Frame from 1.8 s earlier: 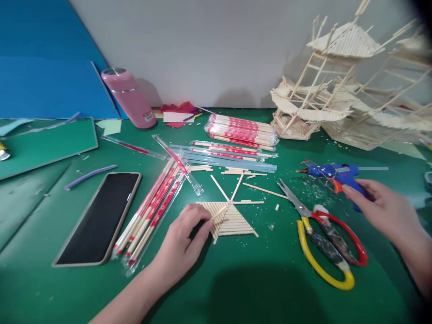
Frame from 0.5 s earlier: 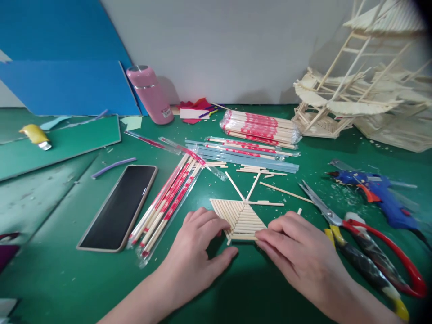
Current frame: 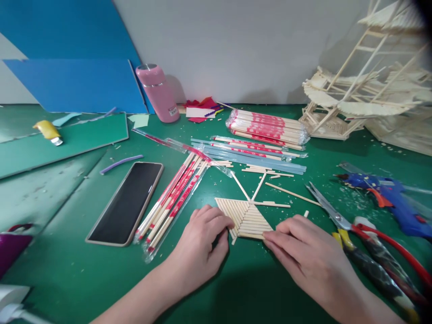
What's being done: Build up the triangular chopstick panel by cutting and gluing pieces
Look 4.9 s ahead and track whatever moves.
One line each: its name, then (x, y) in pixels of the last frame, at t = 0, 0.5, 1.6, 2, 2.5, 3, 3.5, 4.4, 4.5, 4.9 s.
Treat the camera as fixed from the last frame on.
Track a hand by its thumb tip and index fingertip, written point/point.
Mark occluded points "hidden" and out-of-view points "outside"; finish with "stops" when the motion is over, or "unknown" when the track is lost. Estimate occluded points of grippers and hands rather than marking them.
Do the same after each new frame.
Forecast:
short cut chopstick piece: (253, 236) (252, 237) (251, 238) (258, 239) (265, 239) (263, 237) (263, 237) (259, 237) stops
left hand: (225, 229)/(237, 231) (227, 229)/(237, 232) (235, 241)/(242, 236) (239, 238)/(242, 238) (241, 238)/(249, 241) (241, 239)/(251, 240) (243, 237)/(249, 239) (239, 235)/(244, 228) stops
right hand: (272, 239)/(264, 238) (271, 241)/(264, 246) (267, 242)/(257, 245) (289, 241)/(283, 233) (292, 244)/(288, 243) (291, 242)/(288, 246) (292, 243)/(287, 245) (287, 245)/(285, 248) stops

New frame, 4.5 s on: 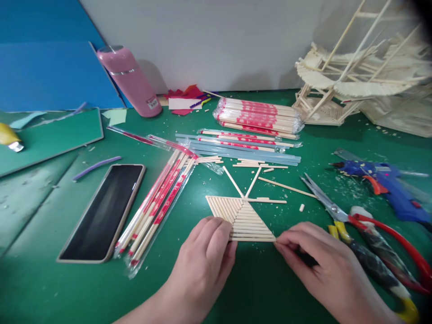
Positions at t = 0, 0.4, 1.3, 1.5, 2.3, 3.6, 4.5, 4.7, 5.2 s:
left hand: (232, 239)/(237, 233) (232, 240)/(237, 233) (232, 239)/(238, 237) (231, 240)/(235, 241) (219, 247)/(219, 237) (233, 236)/(234, 197) (233, 232)/(235, 195) stops
right hand: (282, 245)/(280, 248) (282, 244)/(278, 248) (288, 242)/(281, 245) (286, 243)/(280, 247) (294, 245)/(313, 260) (276, 240)/(271, 231) (279, 238)/(272, 228) stops

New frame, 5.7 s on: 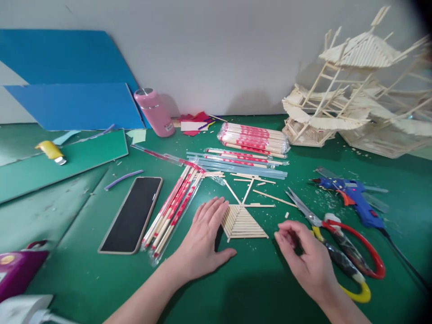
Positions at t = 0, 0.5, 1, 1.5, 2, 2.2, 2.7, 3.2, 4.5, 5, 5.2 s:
short cut chopstick piece: (248, 237) (248, 237) (248, 237) (248, 237) (248, 237) (248, 237) (237, 236) stops
left hand: (230, 246)/(231, 204) (227, 239)/(230, 203) (226, 238)/(229, 203) (226, 238)/(227, 201) (226, 237)/(228, 203) (226, 238)/(232, 210) (227, 238)/(237, 233) stops
right hand: (279, 236)/(280, 230) (287, 231)/(284, 236) (282, 232)/(281, 232) (277, 234)/(277, 230) (270, 242)/(263, 234) (262, 242)/(253, 238) (243, 239)/(238, 242) (242, 236)/(238, 239) (251, 237)/(243, 236) stops

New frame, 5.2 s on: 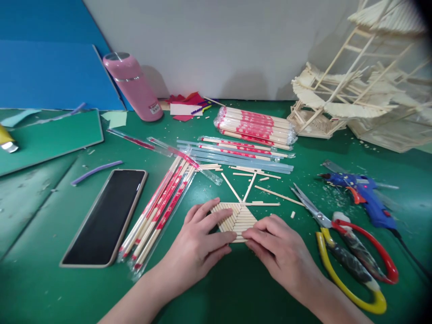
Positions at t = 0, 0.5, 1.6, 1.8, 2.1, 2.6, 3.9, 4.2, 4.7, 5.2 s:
short cut chopstick piece: (240, 240) (240, 240) (235, 242) (235, 243) (235, 243) (234, 244) (234, 242) (234, 242) (252, 239) (252, 239)
right hand: (252, 241)/(243, 239) (252, 242)/(243, 240) (244, 245)/(239, 248) (245, 244)/(240, 248) (244, 245)/(240, 249) (243, 247)/(237, 250) (242, 240)/(242, 250) (241, 244)/(241, 250) (281, 245)/(275, 239) (324, 242)/(322, 236)

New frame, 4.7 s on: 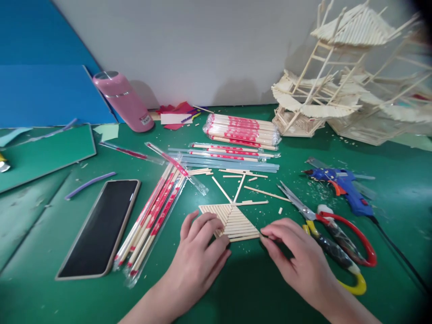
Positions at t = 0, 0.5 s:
right hand: (267, 241)/(261, 235) (306, 234)/(304, 229)

